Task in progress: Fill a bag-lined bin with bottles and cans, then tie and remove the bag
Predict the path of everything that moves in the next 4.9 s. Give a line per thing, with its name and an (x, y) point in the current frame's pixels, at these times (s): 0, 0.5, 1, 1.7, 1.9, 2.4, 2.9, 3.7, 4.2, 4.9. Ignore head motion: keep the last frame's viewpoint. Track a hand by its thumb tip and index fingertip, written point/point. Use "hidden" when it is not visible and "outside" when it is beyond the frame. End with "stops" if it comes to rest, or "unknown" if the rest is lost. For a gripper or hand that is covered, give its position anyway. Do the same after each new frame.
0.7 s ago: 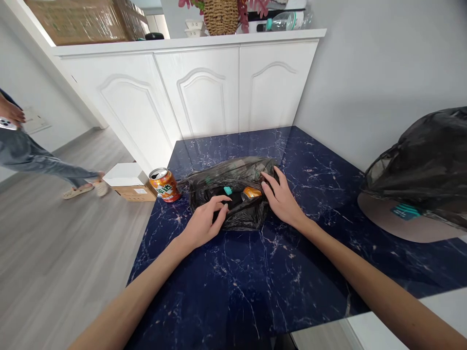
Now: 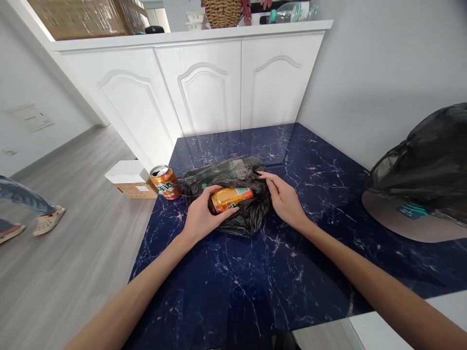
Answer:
orange soda can: (231, 199) (196, 178) (153, 207) stops
clear bottle with teal cap: hidden hidden hidden hidden hidden (232, 180) (232, 182) (196, 202) (125, 244) (135, 224)
black plastic bag: (230, 191) (243, 183) (242, 183) (244, 192) (243, 190) (241, 198) (240, 198) (245, 190) (244, 196) (254, 214)
left hand: (236, 210)/(222, 189) (198, 188)/(179, 176) (165, 208)/(131, 190) (191, 218)/(194, 208) (214, 214)/(220, 204) (219, 188)/(211, 169) (219, 194)/(213, 184) (186, 203)/(173, 190) (75, 233)/(77, 227) (96, 218)/(82, 223)
right hand: (267, 181)/(257, 178) (294, 169)/(284, 169) (296, 167)/(287, 169) (295, 173)/(286, 166) (259, 202)/(248, 202) (257, 195)/(256, 170) (257, 196)/(257, 170) (262, 194)/(265, 172) (266, 211)/(269, 191) (283, 239)/(282, 213)

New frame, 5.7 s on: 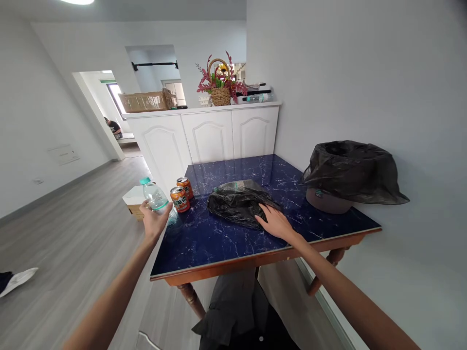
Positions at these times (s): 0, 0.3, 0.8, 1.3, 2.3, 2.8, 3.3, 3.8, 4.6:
clear bottle with teal cap: (155, 197) (168, 200) (172, 202) stops
black plastic bag: (241, 203) (241, 203) (241, 204) (245, 202) (249, 195) (249, 198) stops
left hand: (172, 205)/(150, 202) (182, 206)/(166, 203) (190, 208)/(180, 202) (229, 197)/(232, 192) (235, 190)/(228, 182) (236, 186)/(232, 179) (224, 196)/(226, 186) (216, 200)/(220, 188) (230, 194)/(227, 190)
right hand: (257, 216)/(259, 204) (257, 216)/(259, 205) (257, 215)/(259, 201) (258, 213)/(260, 194) (260, 198)/(262, 185) (261, 199)/(263, 187) stops

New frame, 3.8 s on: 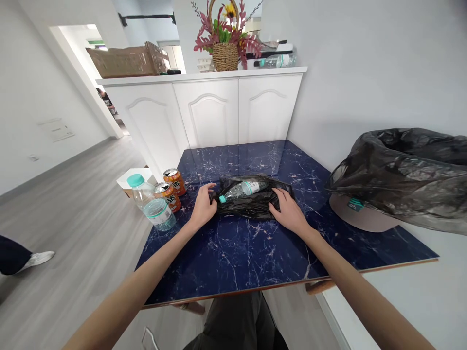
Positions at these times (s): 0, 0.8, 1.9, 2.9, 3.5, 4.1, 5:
clear bottle with teal cap: (242, 191) (242, 187) (188, 184) (186, 180) stops
black plastic bag: (252, 202) (254, 201) (253, 197) (252, 202) (259, 207) (271, 191) (240, 227)
left hand: (213, 200)/(218, 185) (231, 195)/(226, 189) (188, 160)/(179, 158) (228, 215)/(229, 203) (222, 199)/(219, 181) (213, 154)/(213, 150) (233, 243)/(240, 235)
right hand: (271, 203)/(272, 188) (271, 202)/(271, 189) (275, 201)/(276, 191) (272, 212)/(273, 198) (294, 202)/(294, 191) (339, 177)/(336, 165) (289, 228)/(293, 203)

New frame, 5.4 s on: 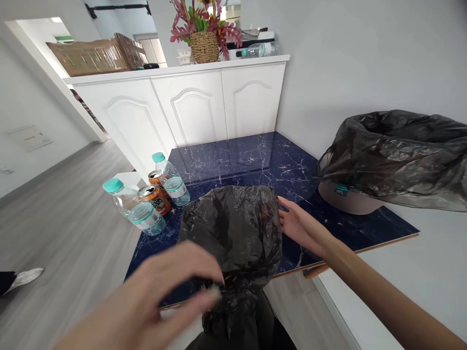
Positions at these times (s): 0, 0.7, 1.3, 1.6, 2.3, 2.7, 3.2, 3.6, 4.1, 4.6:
black plastic bag: (233, 236) (229, 232) (230, 242) (233, 229) (226, 235) (228, 248) (230, 250) (250, 243) (260, 232) (246, 233)
left hand: (213, 295)/(223, 272) (207, 236)/(199, 214) (205, 244)/(200, 222) (211, 242)/(218, 222) (194, 256)/(200, 229) (196, 256)/(202, 230) (186, 290)/(196, 248) (207, 268)/(214, 260) (213, 235)/(215, 219) (202, 239)/(194, 239)
right hand: (274, 200)/(265, 199) (248, 274)/(234, 242) (270, 234)/(265, 215) (217, 277)/(203, 241) (244, 329)/(219, 279) (289, 305)/(278, 329) (305, 291)/(267, 284) (309, 234)/(300, 227) (240, 230)/(238, 210) (252, 219)/(252, 204)

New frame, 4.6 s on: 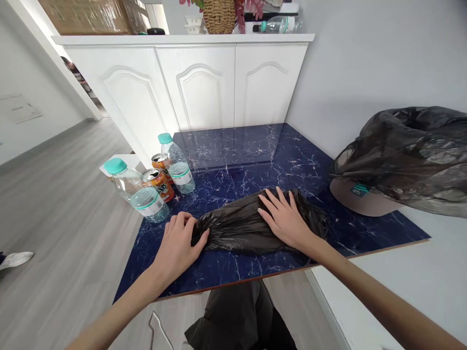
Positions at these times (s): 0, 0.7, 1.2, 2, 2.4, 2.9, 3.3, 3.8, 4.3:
black plastic bag: (254, 226) (275, 226) (282, 208) (271, 216) (271, 213) (272, 212) (276, 212) (283, 186) (304, 162)
left hand: (208, 229)/(199, 229) (249, 249)/(262, 223) (266, 232)/(279, 211) (254, 235)/(252, 226) (251, 206)/(248, 194) (248, 208)/(262, 200) (246, 207)/(253, 195) (234, 194)/(234, 191) (236, 196)/(235, 193)
right hand: (260, 212)/(260, 196) (269, 214)/(260, 206) (263, 228)/(268, 196) (293, 230)/(287, 235) (266, 229)/(261, 204) (263, 224)/(262, 206) (248, 249)/(255, 223) (263, 205)/(271, 191) (300, 174)/(309, 162)

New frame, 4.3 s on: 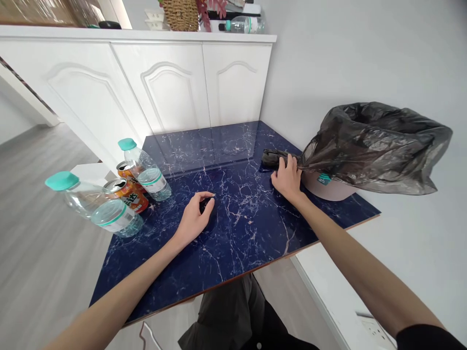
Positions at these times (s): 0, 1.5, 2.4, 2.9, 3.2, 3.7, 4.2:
bin lined with black bag: (365, 151) (365, 151) (356, 151) (295, 159) (249, 161) stops
right hand: (274, 172)/(282, 160) (284, 193)/(279, 174) (362, 135)/(371, 137) (304, 159)/(316, 166) (261, 161)/(269, 163) (269, 211)/(301, 174) (268, 213)/(275, 196)

